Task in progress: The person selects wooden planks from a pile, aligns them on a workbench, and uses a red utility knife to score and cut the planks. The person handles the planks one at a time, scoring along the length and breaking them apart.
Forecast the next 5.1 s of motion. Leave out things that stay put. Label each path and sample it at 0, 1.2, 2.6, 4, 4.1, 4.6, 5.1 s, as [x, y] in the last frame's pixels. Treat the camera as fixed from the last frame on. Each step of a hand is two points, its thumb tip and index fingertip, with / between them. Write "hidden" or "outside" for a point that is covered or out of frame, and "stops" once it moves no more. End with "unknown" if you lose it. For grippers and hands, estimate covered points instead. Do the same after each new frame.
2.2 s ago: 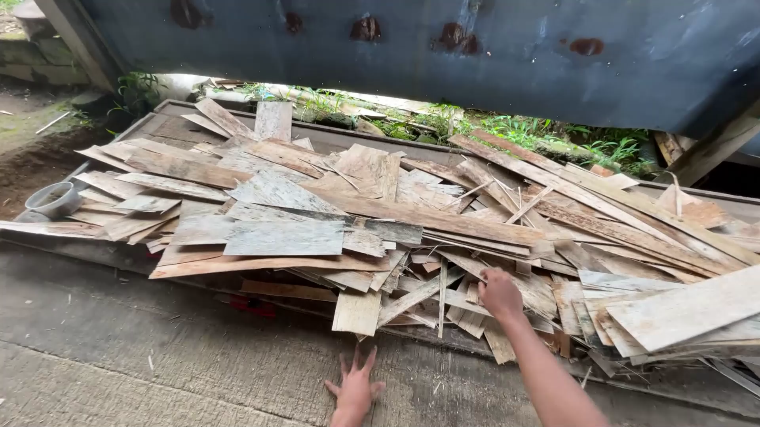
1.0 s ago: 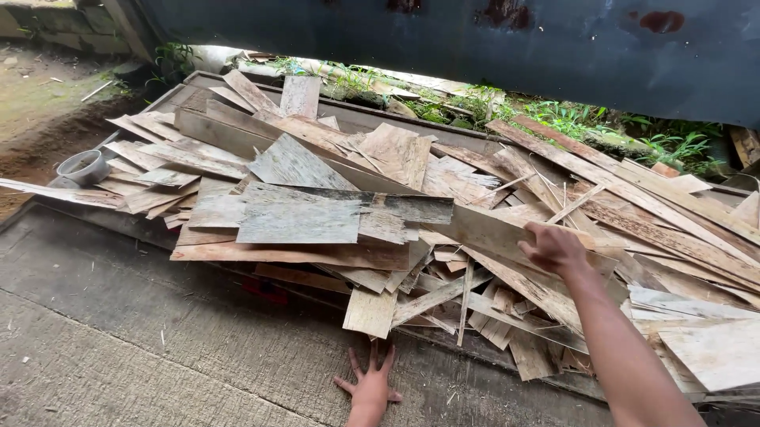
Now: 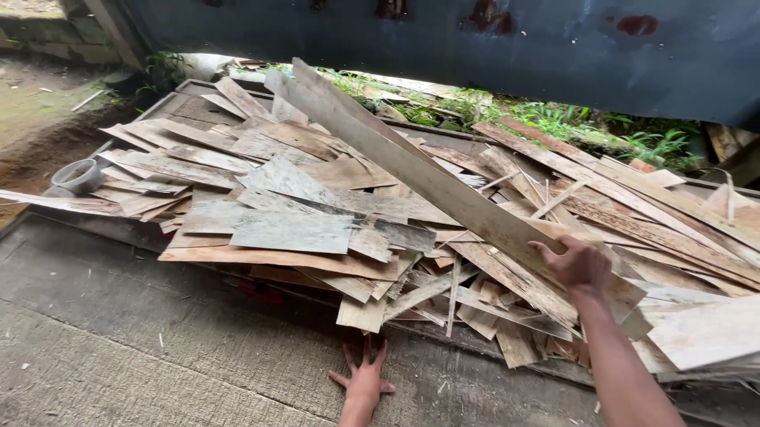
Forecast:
pale whitish wooden plank: [451, 199] outside outside outside outside outside outside
wooden plank with holes: [451, 193] outside [274, 426] outside outside outside outside
pinkish tan wooden plank: [451, 190] outside outside stops
orange plank with pointed end: [454, 186] outside outside outside stops
left hand: [398, 389]/[386, 338] outside outside outside outside outside outside
right hand: [531, 243]/[554, 243] outside outside outside outside outside outside

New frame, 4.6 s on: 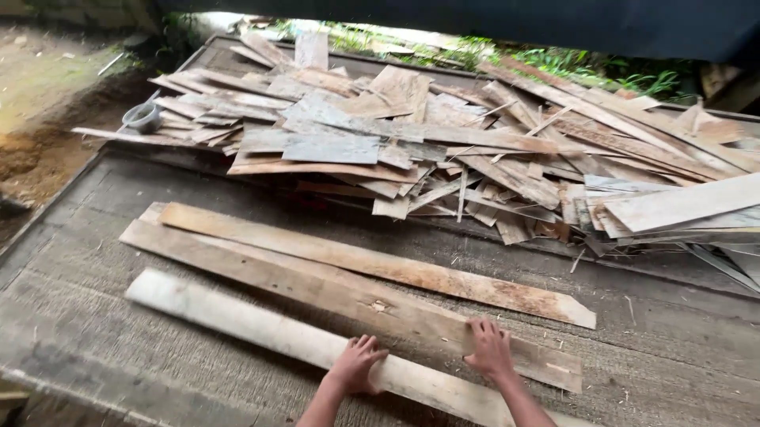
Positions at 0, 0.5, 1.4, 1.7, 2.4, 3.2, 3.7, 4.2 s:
pale whitish wooden plank: [344, 353] [357, 360] [351, 359] [351, 359] [351, 359] [347, 367] [375, 372] [375, 362]
wooden plank with holes: [350, 298] [354, 293] [342, 302] [359, 300] [356, 328] [348, 313] stops
left hand: [380, 393]/[388, 352] [388, 364]/[392, 334] [381, 329]/[393, 306] [390, 304]/[391, 304] [399, 385]/[403, 349] [378, 400]/[387, 361] [411, 396]/[405, 387] [387, 396]/[399, 361]
right hand: [463, 355]/[467, 322] [498, 352]/[493, 319] [499, 371]/[500, 342] [504, 337]/[502, 336] [460, 388]/[461, 360] [454, 411]/[466, 384] [444, 413]/[450, 396] [460, 419]/[459, 377]

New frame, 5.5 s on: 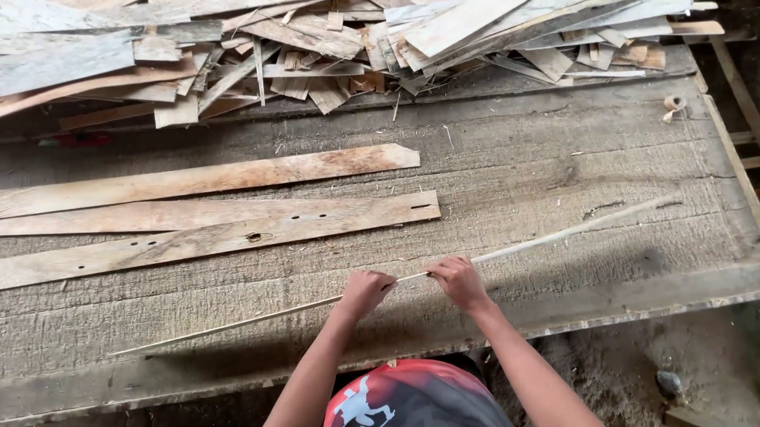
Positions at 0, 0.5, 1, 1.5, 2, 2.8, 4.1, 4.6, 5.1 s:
pale whitish wooden plank: [404, 279] [422, 273] [426, 262] [456, 273] [455, 295] [509, 314] [562, 319] [429, 319] [429, 319]
left hand: [394, 287]/[387, 293] [399, 273]/[394, 264] [400, 268]/[402, 271] [415, 304]/[418, 261] [433, 315]/[441, 278] [439, 337]/[437, 300] [418, 317]/[421, 313] [350, 307]/[350, 303] [273, 297]/[273, 294]
right hand: [429, 273]/[427, 274] [434, 286]/[437, 284] [444, 261]/[442, 261] [448, 252]/[447, 253] [470, 308]/[467, 274] [505, 328]/[498, 296] [502, 306]/[506, 298] [434, 271]/[434, 267] [333, 246]/[320, 225]

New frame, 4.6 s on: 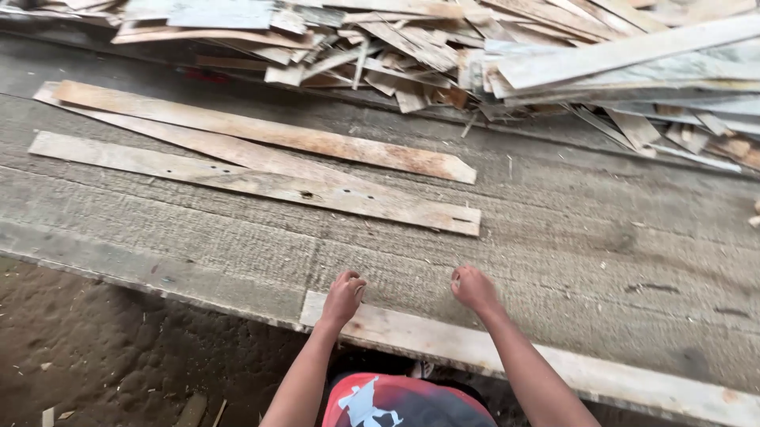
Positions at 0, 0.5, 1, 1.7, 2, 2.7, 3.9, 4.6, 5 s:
wooden plank with holes: [255, 183] [261, 183] [262, 188] [247, 174] [241, 176] [246, 205] [283, 202] [307, 123] [307, 123]
pinkish tan wooden plank: [237, 151] [237, 151] [237, 151] [237, 151] [237, 151] [237, 151] [237, 151] [247, 163] [246, 162]
left hand: [364, 289]/[365, 286] [301, 255]/[303, 253] [261, 206]/[270, 199] [277, 183]/[285, 184] [276, 181]/[284, 181] [290, 205]/[296, 199] [281, 212]/[294, 192] [272, 192]/[276, 179] [270, 192]/[278, 176]
right hand: [453, 283]/[454, 281] [369, 228]/[365, 206] [360, 218]/[355, 198] [376, 205]/[371, 201] [377, 200]/[371, 195] [345, 217]/[344, 215] [355, 237]/[363, 208] [351, 206]/[357, 180] [367, 198]/[364, 194]

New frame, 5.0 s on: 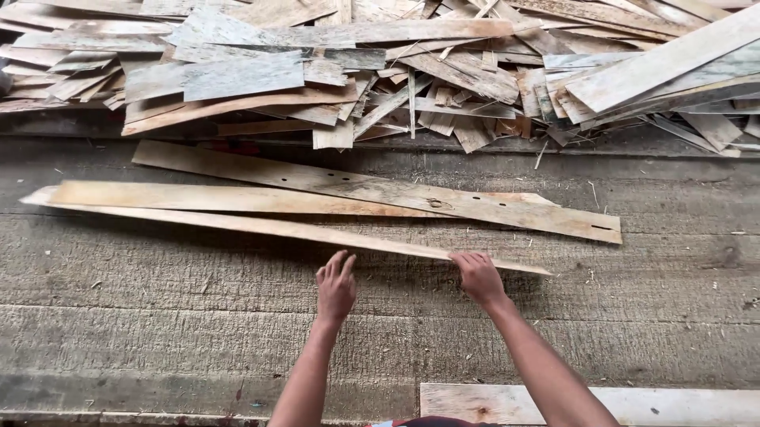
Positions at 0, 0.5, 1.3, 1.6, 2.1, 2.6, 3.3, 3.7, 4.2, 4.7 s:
pinkish tan wooden plank: [291, 230] [309, 269] [332, 299] [330, 303] [335, 301] [338, 305] [335, 292] [331, 297] [345, 303] [352, 303]
left hand: [350, 277]/[355, 258] [361, 272]/[373, 272] [372, 313]/[379, 284] [370, 313]/[376, 286] [378, 302]/[381, 298] [375, 294]/[378, 292] [361, 296]/[371, 295] [362, 296]/[374, 295] [370, 328]/[375, 297] [376, 320]/[378, 305]
right hand: [458, 262]/[449, 256] [496, 295]/[494, 291] [473, 330]/[468, 299] [466, 331]/[464, 303] [468, 303]/[465, 300] [465, 301]/[463, 298] [457, 308]/[451, 301] [461, 307]/[456, 304] [446, 337]/[445, 305] [450, 328]/[447, 317]

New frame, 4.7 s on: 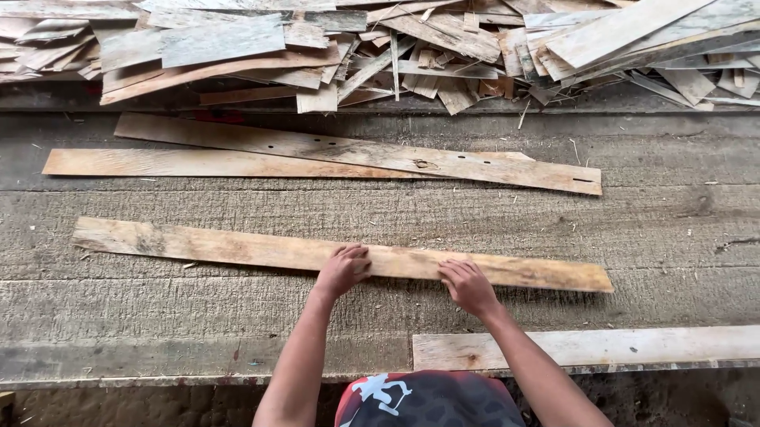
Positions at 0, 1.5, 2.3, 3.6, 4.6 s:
pinkish tan wooden plank: [344, 257] [322, 276] [332, 215] [360, 297] [359, 303]
left hand: [369, 279]/[371, 265] [382, 298]/[391, 266] [350, 262]/[345, 251] [332, 308]/[338, 276] [354, 336]/[356, 286]
right hand: [440, 281]/[438, 271] [489, 317]/[489, 271] [464, 325]/[483, 285] [429, 315]/[429, 279] [431, 287]/[437, 296]

